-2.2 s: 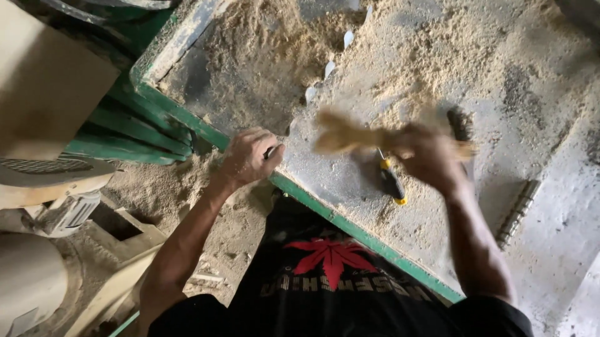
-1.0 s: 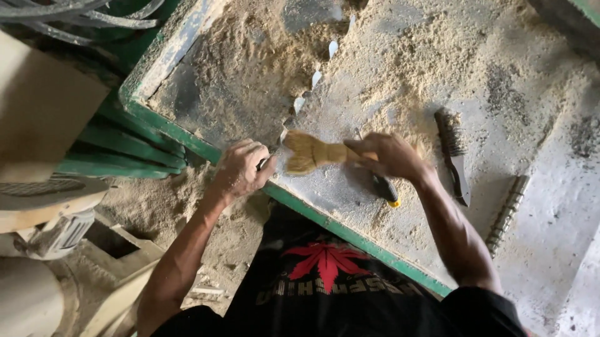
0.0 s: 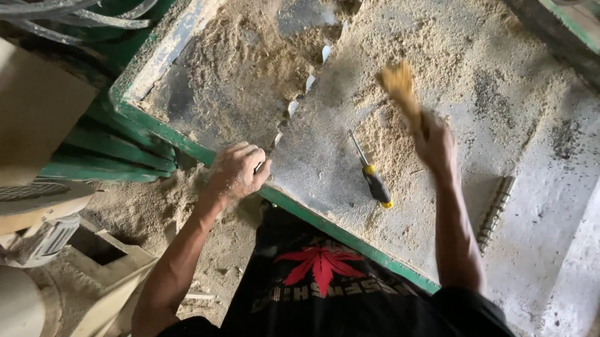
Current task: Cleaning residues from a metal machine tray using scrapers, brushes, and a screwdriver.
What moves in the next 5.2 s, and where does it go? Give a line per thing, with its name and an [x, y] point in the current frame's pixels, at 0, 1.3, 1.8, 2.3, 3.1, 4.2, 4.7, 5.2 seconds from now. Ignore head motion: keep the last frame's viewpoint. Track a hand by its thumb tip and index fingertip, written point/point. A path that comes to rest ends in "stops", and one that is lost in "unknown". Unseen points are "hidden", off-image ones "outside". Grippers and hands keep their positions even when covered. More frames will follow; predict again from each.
straw hand brush: [414, 116] [416, 156] stops
yellow and black screwdriver: [371, 173] [347, 186] [326, 150] [309, 147] [310, 134] [319, 129] [316, 146] [327, 117]
left hand: [269, 162]/[261, 164] [326, 138]/[319, 144] [299, 105]/[295, 102] [291, 154]/[314, 134] [300, 157]/[319, 126] [309, 147]/[329, 117] [310, 167]/[323, 135] [307, 127]/[333, 100]
right hand: [418, 117]/[416, 125] [344, 200]/[356, 191] [323, 167]/[328, 143] [304, 158]/[315, 138] [304, 146]/[319, 124] [315, 137]/[330, 116] [311, 160]/[323, 140] [324, 125]/[332, 107]

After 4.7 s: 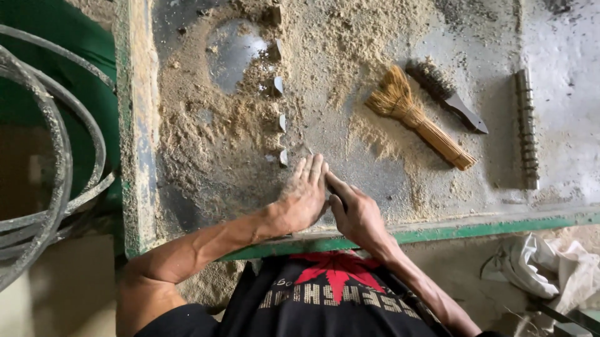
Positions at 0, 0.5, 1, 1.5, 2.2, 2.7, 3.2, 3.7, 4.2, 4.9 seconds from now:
yellow and black screwdriver: [327, 181] [317, 144] [316, 142] [322, 163] [319, 170] [323, 176] [309, 138] [322, 171] [325, 177] [317, 167]
left hand: [332, 198]/[323, 160] [302, 160]/[309, 119] [299, 154]/[308, 122] [311, 176]/[317, 140] [304, 187]/[316, 149] [310, 183]/[313, 150] [302, 142]/[304, 112] [312, 187]/[319, 154] [315, 187]/[320, 154] [310, 176]/[314, 144]
right hand: [333, 199]/[330, 171] [320, 154]/[315, 132] [321, 151]/[317, 130] [325, 174]/[321, 148] [324, 180]/[319, 156] [329, 187]/[325, 163] [315, 146]/[309, 125] [329, 184]/[322, 161] [331, 189]/[325, 166] [323, 181]/[318, 156]

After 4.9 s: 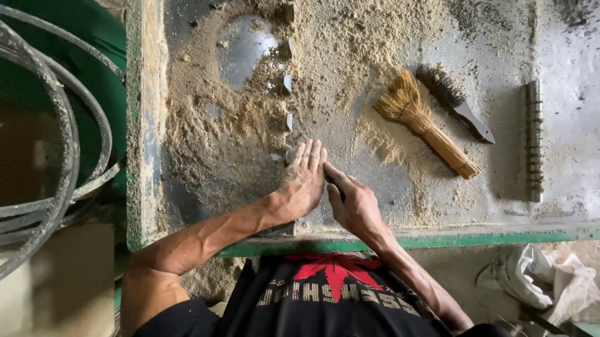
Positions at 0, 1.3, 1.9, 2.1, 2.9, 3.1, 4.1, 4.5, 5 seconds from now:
yellow and black screwdriver: [325, 172] [325, 167] [315, 144] [321, 162] [323, 158] [323, 160] [326, 122] [339, 169] [333, 139]
left hand: [317, 180]/[323, 149] [316, 171]/[322, 139] [310, 161]/[315, 128] [312, 166]/[317, 132] [313, 175]/[316, 143] [317, 168]/[320, 139] [306, 132]/[319, 99] [322, 176]/[335, 148] [326, 154]/[329, 118]
right hand: [330, 187]/[327, 162] [329, 179]/[326, 156] [319, 154]/[316, 133] [326, 175]/[324, 151] [326, 171]/[324, 148] [328, 170]/[326, 148] [330, 129]/[326, 110] [343, 180]/[341, 157] [336, 149]/[332, 126]

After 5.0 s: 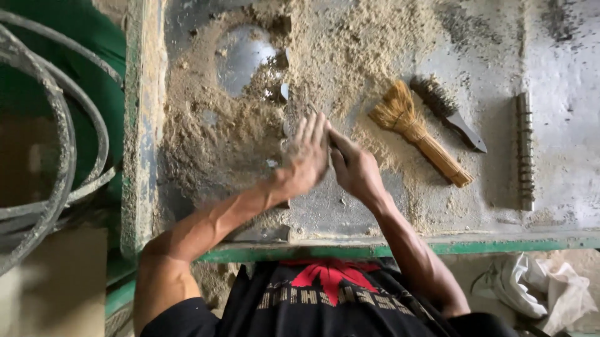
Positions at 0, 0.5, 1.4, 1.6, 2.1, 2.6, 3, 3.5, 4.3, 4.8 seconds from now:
yellow and black screwdriver: [330, 140] [320, 130] [325, 117] [335, 146] [326, 112] [329, 172] [316, 127] [316, 158] [318, 161] [335, 196]
left hand: [323, 155]/[325, 120] [305, 137]/[314, 108] [313, 125]/[319, 95] [321, 156]/[328, 129] [315, 123]/[322, 90] [311, 186]/[325, 154] [300, 134]/[312, 100] [296, 163]/[310, 133] [313, 169]/[314, 135] [325, 209]/[329, 173]
right hand: [333, 150]/[329, 128] [326, 136]/[322, 118] [331, 124]/[327, 107] [342, 154]/[336, 134] [335, 118]/[329, 100] [333, 182]/[330, 161] [321, 136]/[316, 117] [320, 167]/[315, 144] [323, 171]/[319, 149] [342, 208]/[336, 185]

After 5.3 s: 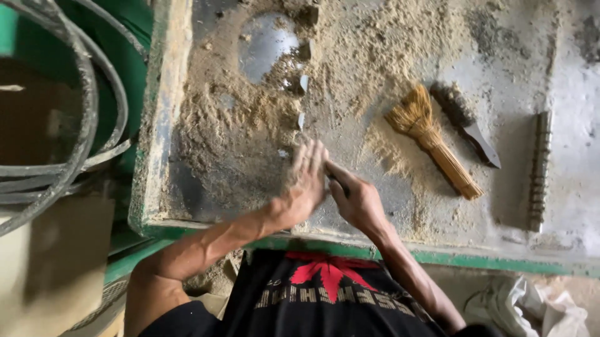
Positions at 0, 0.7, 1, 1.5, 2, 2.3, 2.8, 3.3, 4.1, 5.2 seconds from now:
straw hand brush: [433, 143] [433, 143] [433, 143] [433, 138] [387, 168] [369, 123] [376, 104] [410, 108] [421, 141] [456, 196]
yellow and black screwdriver: [327, 172] [343, 176] [348, 193] [336, 220] [332, 213] [328, 207] [334, 210] [336, 219] [321, 238] [302, 224]
left hand: [330, 186]/[327, 148] [297, 185]/[291, 149] [346, 210]/[352, 172] [334, 219]/[346, 209] [341, 218]/[346, 202] [340, 212]/[344, 194] [343, 212]/[350, 193] [338, 220]/[353, 203] [330, 233]/[336, 219] [317, 217]/[311, 206]
right hand: [333, 181]/[330, 160] [350, 205]/[345, 178] [361, 211]/[364, 182] [420, 147]/[442, 130] [377, 170]/[365, 154] [370, 128]/[345, 122] [374, 111]/[358, 103] [390, 121]/[380, 117] [412, 146]/[415, 142] [431, 191]/[416, 186]

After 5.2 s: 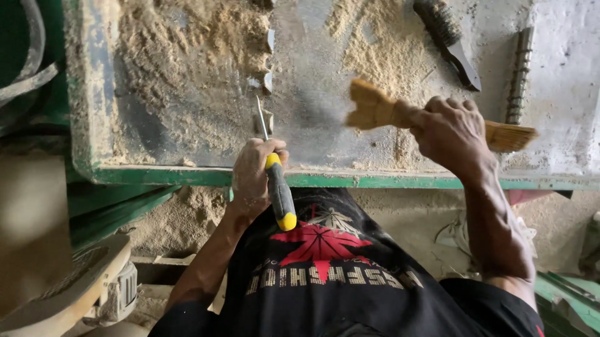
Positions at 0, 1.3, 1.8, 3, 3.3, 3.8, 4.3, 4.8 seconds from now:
straw hand brush: [436, 122] [447, 116] [418, 115] [360, 110] stops
yellow and black screwdriver: [273, 166] [279, 166] [250, 170] [212, 154] [209, 154] [216, 151] [203, 127] [206, 128]
left hand: [289, 157]/[280, 144] [292, 159]/[286, 144] [265, 160]/[256, 150] [214, 156]/[215, 142] [227, 159]/[226, 143] [231, 152]/[233, 138] [219, 124]/[225, 113] [225, 131]/[225, 116]
right hand: [411, 121]/[394, 118] [444, 117]/[440, 100] [413, 126]/[412, 99] [231, 207]/[239, 170] [170, 209]/[171, 196] [158, 190]/[174, 202] [132, 151]/[152, 168] [147, 136]/[158, 159]

